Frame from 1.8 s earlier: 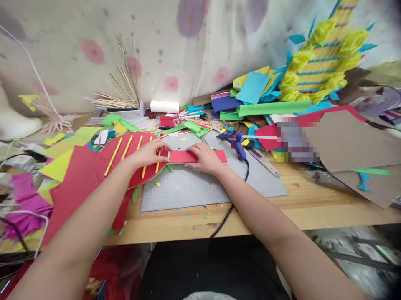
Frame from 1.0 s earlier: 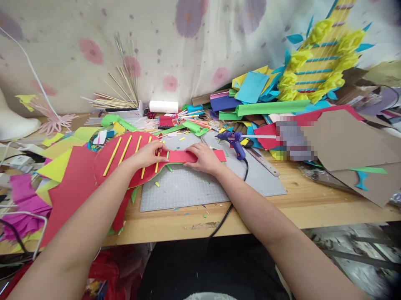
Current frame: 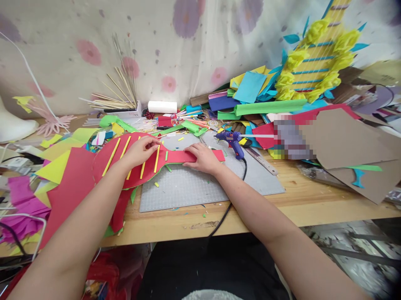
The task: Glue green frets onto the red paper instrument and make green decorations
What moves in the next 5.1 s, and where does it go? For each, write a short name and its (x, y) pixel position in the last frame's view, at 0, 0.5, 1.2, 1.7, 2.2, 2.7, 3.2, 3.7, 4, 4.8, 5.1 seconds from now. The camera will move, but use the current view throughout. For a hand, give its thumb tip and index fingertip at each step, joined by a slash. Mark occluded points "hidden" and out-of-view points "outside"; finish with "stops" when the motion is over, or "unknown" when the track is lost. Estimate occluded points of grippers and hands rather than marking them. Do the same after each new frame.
red paper instrument with yellow stripes: (134, 156) (134, 155) (134, 154) (137, 163) (129, 152) stops
blue hot glue gun: (232, 139) (232, 139) (232, 139) (232, 139) (232, 139) (232, 139) (232, 139) (231, 138) (234, 135) (221, 144) (211, 149)
small green paper strip: hidden hidden hidden hidden hidden hidden (171, 157) (170, 147) (174, 147) (176, 151) (182, 156)
left hand: (159, 146)/(160, 145) (167, 152)/(166, 152) (166, 153)/(166, 153) (160, 141)/(154, 131) (165, 159)/(166, 144) (168, 150)/(167, 151) (176, 161)/(172, 154) (175, 151)/(167, 143) (174, 152)/(173, 143) (176, 152)/(176, 146) (178, 153)/(178, 149)

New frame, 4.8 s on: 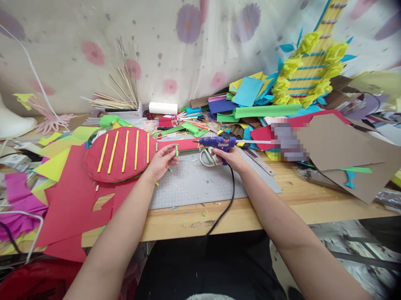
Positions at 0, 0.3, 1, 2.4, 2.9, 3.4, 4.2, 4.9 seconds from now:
blue hot glue gun: (221, 144) (211, 149) (218, 143) (220, 142) (222, 143) (229, 138) (235, 141) (235, 141)
white-handled scissors: (207, 157) (207, 157) (207, 157) (207, 157) (207, 157) (207, 157) (207, 157) (209, 146)
left hand: (177, 152)/(177, 146) (178, 153)/(179, 149) (175, 161)/(173, 162) (165, 148)/(161, 144) (178, 142)/(174, 144) (183, 153)/(182, 154) (179, 152)/(179, 152) (180, 152)/(179, 150)
right hand: (212, 149)/(214, 155) (203, 155)/(208, 160) (210, 146)/(213, 154) (211, 146)/(213, 153) (213, 146)/(215, 153) (220, 142)/(222, 147) (216, 156)/(224, 153) (207, 154)/(210, 147)

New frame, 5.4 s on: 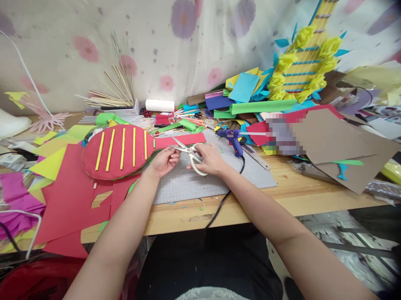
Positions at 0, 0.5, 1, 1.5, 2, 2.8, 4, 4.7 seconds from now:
left hand: (176, 149)/(175, 149) (176, 150)/(174, 150) (178, 150)/(176, 150) (179, 151)/(178, 152) (178, 149)/(178, 152) (181, 150)/(178, 154) (179, 150)/(175, 157) (179, 145)/(172, 161)

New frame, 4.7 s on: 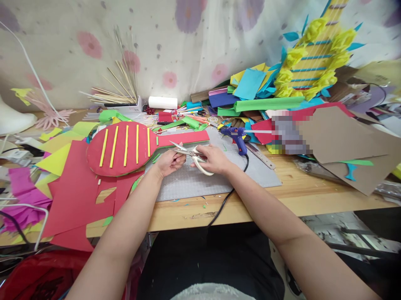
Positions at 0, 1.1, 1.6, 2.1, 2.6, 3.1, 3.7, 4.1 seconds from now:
blue hot glue gun: (235, 134) (235, 134) (233, 132) (217, 142) (209, 147) (210, 146) (212, 144) (213, 143)
white-handled scissors: (194, 154) (204, 156) stops
left hand: (183, 143)/(175, 158) (177, 145)/(180, 142) (177, 141)/(176, 142) (183, 143)/(182, 147) (183, 144)/(182, 147) (184, 144)/(183, 147) (186, 146)/(182, 149) (186, 146)/(184, 151)
right hand: (191, 163)/(197, 158) (216, 153)/(219, 153) (226, 141)/(231, 143) (213, 150)/(213, 154) (206, 153)/(213, 159) (205, 153)/(213, 159) (207, 150)/(215, 158) (207, 148)/(215, 155)

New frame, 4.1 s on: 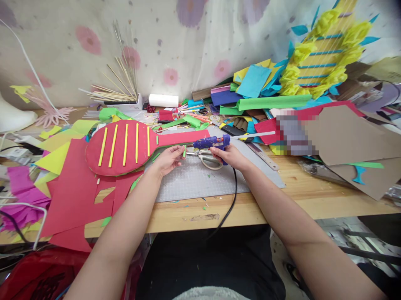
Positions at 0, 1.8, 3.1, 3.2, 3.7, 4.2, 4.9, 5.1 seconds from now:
blue hot glue gun: (214, 143) hidden (233, 134) stops
small green paper strip: (184, 152) (179, 149) (173, 136) (167, 136) stops
left hand: (187, 146)/(184, 150) (183, 142)/(177, 148) (153, 130)/(150, 135) (162, 144)/(155, 131) (162, 148)/(160, 127) stops

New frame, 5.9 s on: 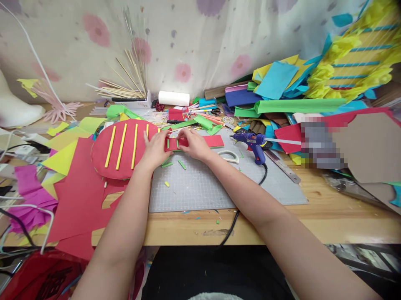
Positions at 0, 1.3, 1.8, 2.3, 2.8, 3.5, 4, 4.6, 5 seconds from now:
blue hot glue gun: (253, 140) (253, 140) (253, 140) (251, 140) (265, 132) (237, 150) (232, 148) (224, 155) (227, 154)
small green paper strip: (167, 165) (167, 165) (168, 163) (177, 147) (184, 150) (192, 154) (189, 155) (191, 157) (193, 156)
left hand: (172, 150)/(172, 130) (171, 150)/(171, 131) (169, 162)/(167, 162) (179, 150)/(178, 147) (193, 153)/(188, 145) (195, 155)/(192, 148) (191, 149)/(191, 144) (192, 149)/(189, 149) (192, 148)/(187, 150)
right hand: (180, 146)/(178, 138) (207, 146)/(205, 143) (241, 163)/(246, 169) (243, 152)/(248, 150) (257, 134)/(251, 140) (228, 156)/(229, 162) (222, 155)/(223, 161) (216, 163)/(221, 167) (218, 162)/(224, 166)

